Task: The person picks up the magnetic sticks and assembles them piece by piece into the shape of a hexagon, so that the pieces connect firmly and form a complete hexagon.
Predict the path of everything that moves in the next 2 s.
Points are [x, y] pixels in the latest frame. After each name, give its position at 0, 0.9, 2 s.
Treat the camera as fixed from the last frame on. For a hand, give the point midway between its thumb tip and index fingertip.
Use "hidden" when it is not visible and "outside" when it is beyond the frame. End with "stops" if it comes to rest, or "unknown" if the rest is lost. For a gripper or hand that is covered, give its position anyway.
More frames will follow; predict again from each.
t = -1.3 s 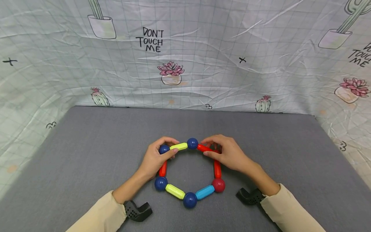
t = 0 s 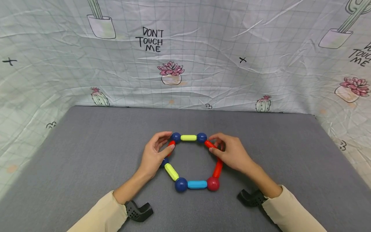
left hand: [171, 140] [174, 148] [175, 150]

